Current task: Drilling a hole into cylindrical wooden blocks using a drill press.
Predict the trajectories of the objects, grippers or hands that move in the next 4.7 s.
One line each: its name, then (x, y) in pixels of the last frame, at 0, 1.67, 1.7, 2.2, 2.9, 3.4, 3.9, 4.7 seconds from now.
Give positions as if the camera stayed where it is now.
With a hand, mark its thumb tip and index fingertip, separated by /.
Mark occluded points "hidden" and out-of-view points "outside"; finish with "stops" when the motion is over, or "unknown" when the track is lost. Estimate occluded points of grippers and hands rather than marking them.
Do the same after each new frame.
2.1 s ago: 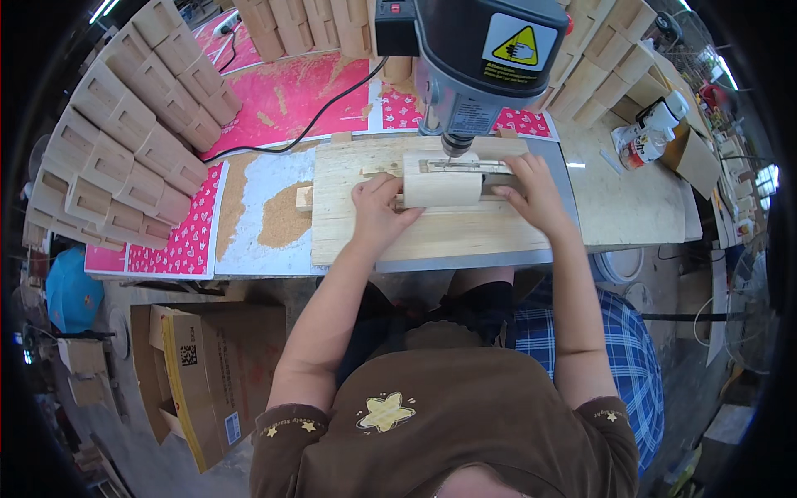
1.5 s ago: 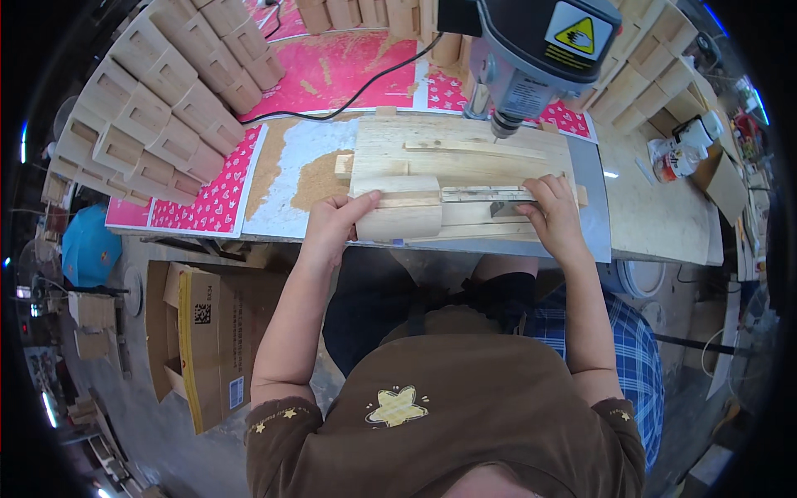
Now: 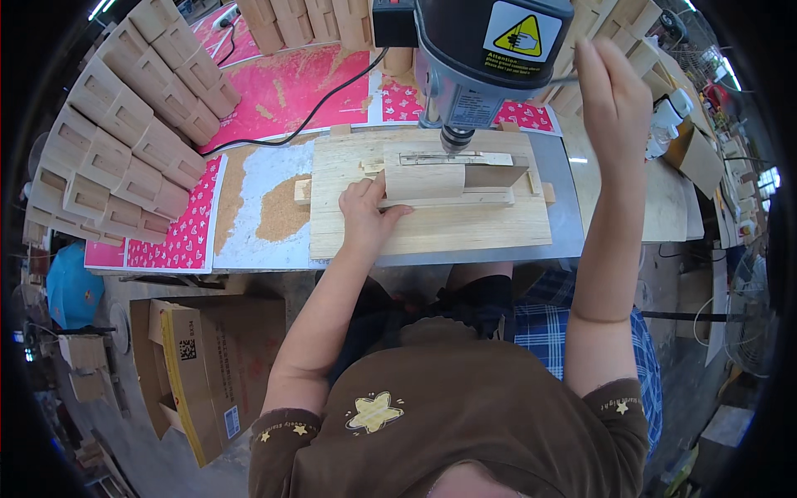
cylindrical wooden block: (425, 178) (457, 174) (458, 175) (452, 173) (213, 215) (46, 189) (55, 175) (56, 184)
wooden drilling jig: (483, 179) (510, 180) (510, 180) (506, 179) (448, 241) (452, 235) (459, 231) (460, 230)
drill press feed handle with red knob: (569, 78) (540, 128) (553, 123) (567, 19) hidden hidden hidden hidden
left hand: (404, 208)/(392, 179) (437, 209)/(423, 172) (434, 209)/(419, 172) (429, 203)/(419, 180) (199, 235)/(185, 209) (43, 181)/(32, 180) (72, 169)/(38, 191) (96, 183)/(76, 199)
right hand: (574, 50)/(571, 54) (541, 156)/(537, 161) (552, 134)/(547, 140) (527, 111)/(526, 88) (504, 248)/(509, 228) (509, 240)/(515, 220) (514, 242)/(521, 223) (516, 240)/(525, 223)

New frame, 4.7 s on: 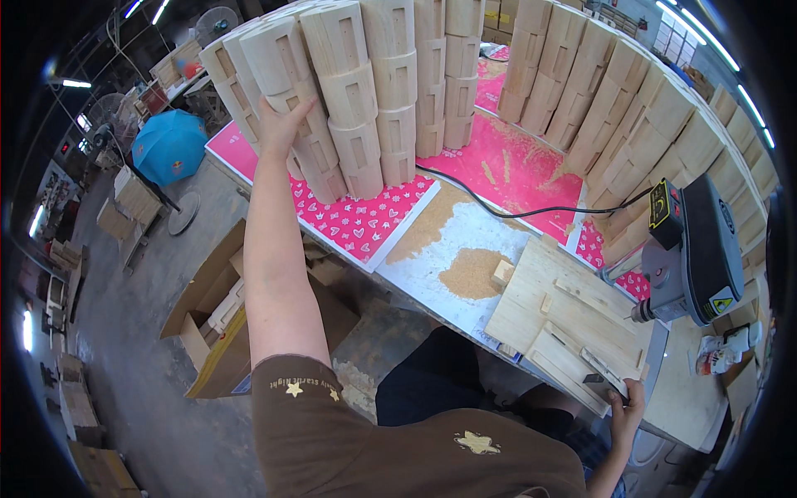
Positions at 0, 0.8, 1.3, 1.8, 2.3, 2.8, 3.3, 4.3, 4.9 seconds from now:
wooden drilling jig: (578, 367) (579, 367) (576, 363) (579, 365) (580, 366) (578, 368) (582, 362) (569, 404) (560, 429)
cylindrical wooden block: (533, 15) (533, 15) (533, 15) (533, 15) (533, 15) (533, 15) (532, 18) (531, 23) (521, 33)
left hand: (313, 100)/(272, 91) (333, 161)/(296, 151) (319, 161)/(287, 150) (306, 67)/(271, 64) (309, 66)/(275, 60) (296, 76)/(266, 70) (267, 64)/(234, 68) (520, 107)/(489, 82) (517, 112)/(503, 90)
right hand: (610, 395)/(623, 385) (610, 395)/(623, 386) (606, 391)/(618, 382) (609, 394)/(621, 385) (611, 393)/(624, 384) (609, 394)/(622, 384) (610, 388)/(623, 377) (614, 432)/(620, 419) (610, 459)/(618, 446)

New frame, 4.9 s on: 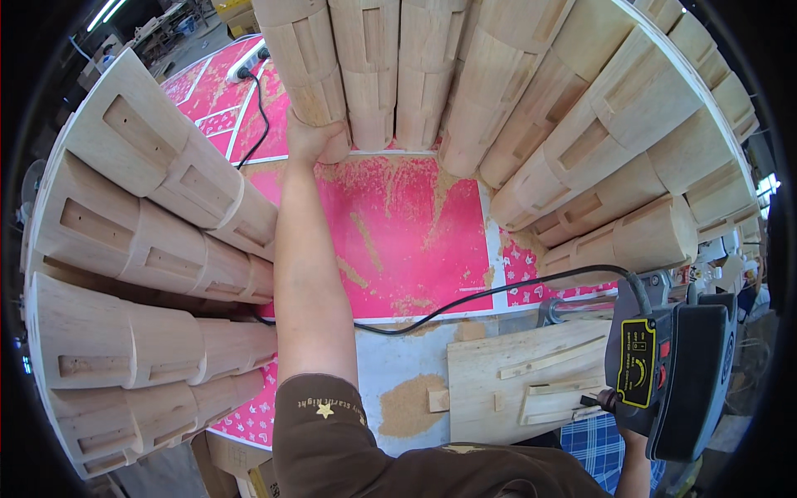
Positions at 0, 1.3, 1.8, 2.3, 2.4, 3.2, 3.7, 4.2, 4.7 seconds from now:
wooden drilling jig: (563, 403) (564, 388) (563, 383) (563, 383) (562, 383) (558, 389) (574, 392) (584, 400) (583, 360)
cylindrical wooden block: (290, 10) (359, 150) (336, 87) (347, 69) (333, 77) (509, 433) (526, 421) (566, 431) (552, 376)
stack of cylindrical wooden blocks: (314, 87) (386, 236) (389, 240) (428, 320) stops
left hand: (340, 123)/(307, 101) (427, 284)/(374, 246) (422, 280)/(368, 243) (455, 191)/(224, 141) (459, 176)/(257, 138) (506, 435)/(490, 408) (526, 410)/(517, 387) (539, 429)/(525, 409) (525, 388)/(520, 369)
right hand: (620, 408)/(623, 396) (614, 394)/(614, 383) (606, 389)/(611, 381) (601, 384)/(609, 376) (599, 383)/(608, 375) (594, 381)/(598, 366) (606, 381)/(610, 369) (596, 396)/(603, 385) (596, 355)/(605, 340)

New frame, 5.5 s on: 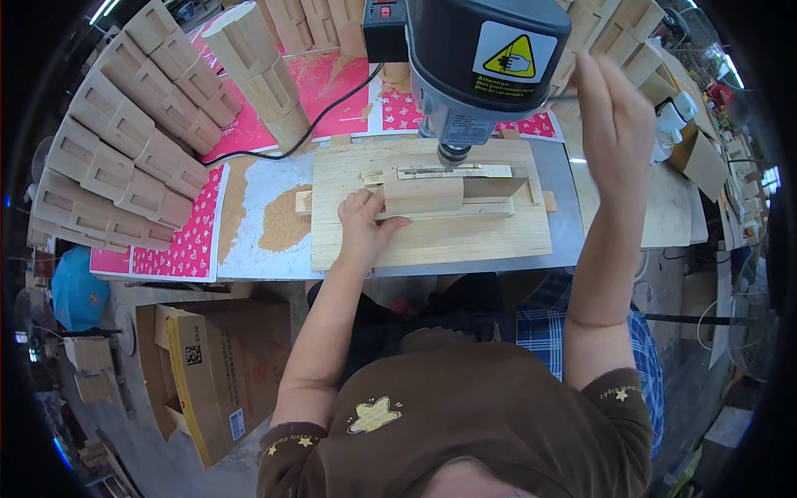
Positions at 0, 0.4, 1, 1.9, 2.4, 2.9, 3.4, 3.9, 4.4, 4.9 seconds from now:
wooden drilling jig: (479, 192) (480, 192) (501, 188) (504, 187) (474, 218) (464, 242) (496, 195) (480, 189) stops
drill press feed handle with red knob: (564, 96) (528, 143) (558, 79) (556, 40) (568, 29) (568, 29) (568, 29) (568, 29) (550, 121) (531, 145)
cylindrical wooden block: (423, 190) (425, 190) (449, 185) (453, 184) (388, 218) (386, 245) (447, 192) (424, 185) stops
left hand: (404, 225)/(393, 188) (405, 225)/(394, 190) (427, 222)/(415, 187) (429, 215)/(421, 193) (369, 245)/(357, 227) (364, 225)/(363, 250) (431, 239)/(408, 194) (405, 225)/(388, 185) stops
right hand: (577, 62)/(574, 75) (514, 178)/(510, 167) (561, 36)/(561, 52) (552, 1)/(543, 15) (515, 213)/(521, 197) (507, 237)/(514, 219) (507, 197)/(509, 172) (539, 117)/(547, 91) (566, 121)/(563, 124) (525, 168)/(525, 170)

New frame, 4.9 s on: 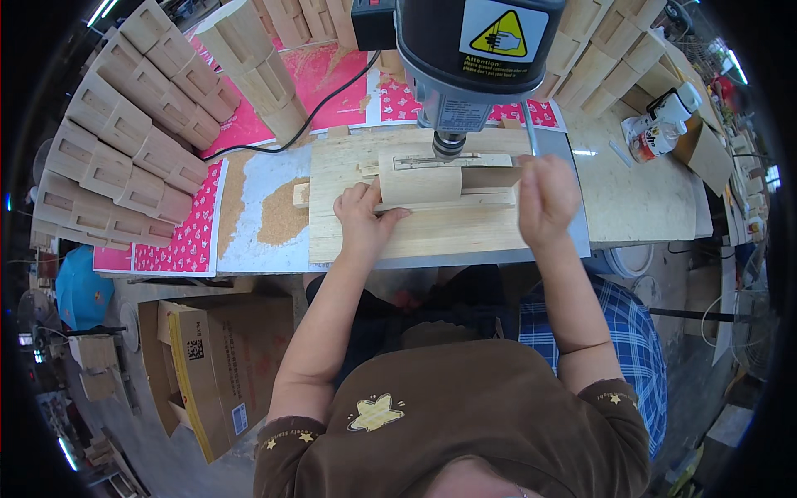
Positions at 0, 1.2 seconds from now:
wooden drilling jig: (479, 181) (503, 178)
cylindrical wooden block: (421, 178) (449, 174)
left hand: (404, 215)/(388, 177) (430, 211)/(413, 174)
right hand: (524, 156)/(524, 158) (540, 147)/(536, 143)

